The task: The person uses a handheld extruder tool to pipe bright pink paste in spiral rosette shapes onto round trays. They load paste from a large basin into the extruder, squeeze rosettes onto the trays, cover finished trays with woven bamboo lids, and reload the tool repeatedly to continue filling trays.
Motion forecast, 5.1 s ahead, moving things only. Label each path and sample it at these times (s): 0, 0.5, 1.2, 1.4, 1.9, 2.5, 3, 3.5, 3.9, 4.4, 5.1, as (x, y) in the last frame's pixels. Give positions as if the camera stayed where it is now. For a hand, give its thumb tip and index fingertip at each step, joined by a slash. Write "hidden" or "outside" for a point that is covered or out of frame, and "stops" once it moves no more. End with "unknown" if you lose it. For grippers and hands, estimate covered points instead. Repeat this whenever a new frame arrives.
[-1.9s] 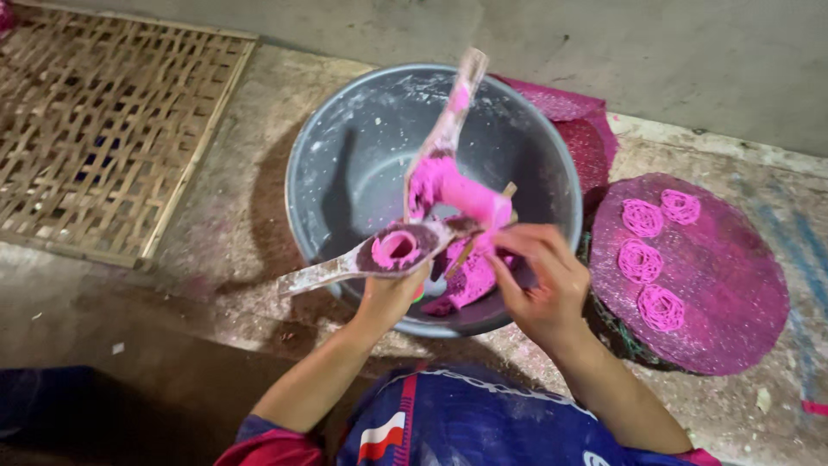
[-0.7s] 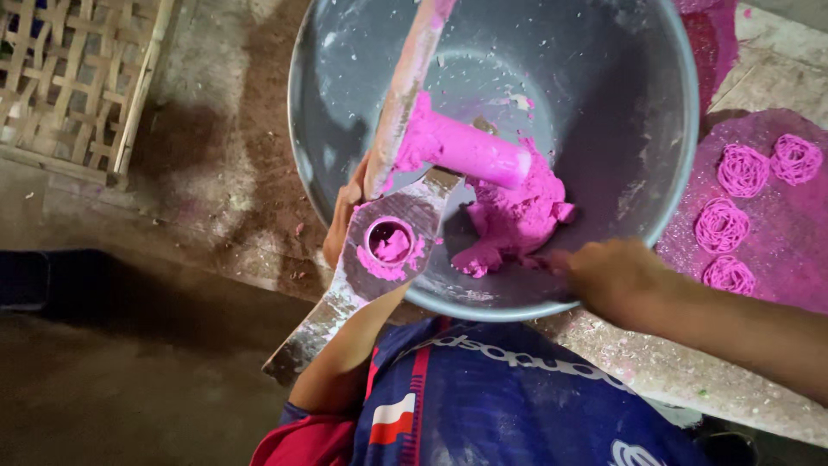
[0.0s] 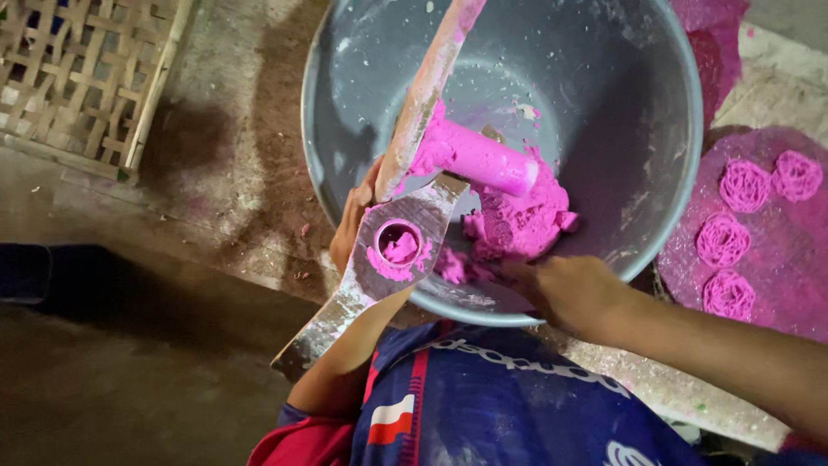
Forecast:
wooden hand-press extruder: (419, 197) (421, 195) (434, 154) (463, 167) (444, 106) (457, 64) (492, 143) (493, 142) (477, 142) (441, 64) (608, 200)
flat wooden spatula stick: (499, 272) (539, 220) (618, 218) (581, 206) (604, 167) (545, 150) (534, 191) (532, 236) (542, 203) (520, 122) (538, 176)
left hand: (376, 192)/(382, 157) (421, 202)/(388, 162) (440, 168)/(418, 102) (481, 202)/(485, 138) (458, 152)/(444, 93) (453, 121)/(444, 68) (477, 184)/(483, 108) (472, 185)/(494, 130) (460, 169)/(475, 103) (441, 110)/(429, 59) (516, 246)/(540, 233)
right hand: (537, 288)/(513, 269) (571, 232)/(544, 219) (657, 234)/(618, 204) (629, 217)/(605, 181) (640, 203)/(640, 164) (553, 179)/(542, 142) (560, 212)/(555, 189) (577, 245)/(559, 211) (621, 244)/(604, 211) (554, 168)/(555, 128) (748, 275)/(761, 129)

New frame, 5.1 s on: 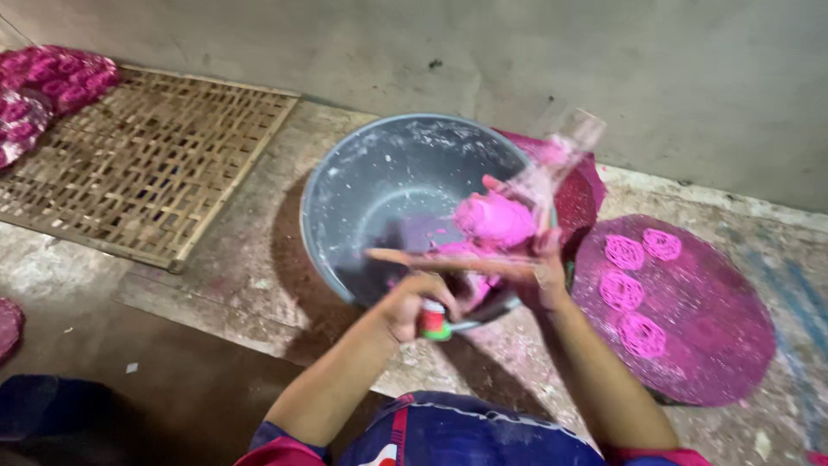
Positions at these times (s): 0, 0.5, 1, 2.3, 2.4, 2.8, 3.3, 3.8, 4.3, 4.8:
wooden hand-press extruder: (485, 239) (634, 392) (749, 338) (758, 358) (763, 359) (752, 353) outside outside outside outside
flat wooden spatula stick: (458, 247) (476, 273) stops
pink paste rosette: hidden hidden hidden (698, 360) (698, 360) (698, 360) (700, 367) (663, 338) hidden hidden
left hand: (448, 293)/(464, 283) (609, 381)/(629, 364) (702, 338)/(732, 265) (659, 254)/(677, 261) (665, 257)/(684, 264) (648, 274)/(675, 309) (673, 404)/(686, 346) (622, 330)/(627, 327) (616, 300)/(606, 255) outside
right hand: (545, 250)/(537, 184) (682, 429)/(703, 402) outside/(732, 393) (827, 398)/(800, 442) outside/(805, 437) outside/(791, 414) outside/(794, 397) outside outside/(788, 415) outside/(803, 439)

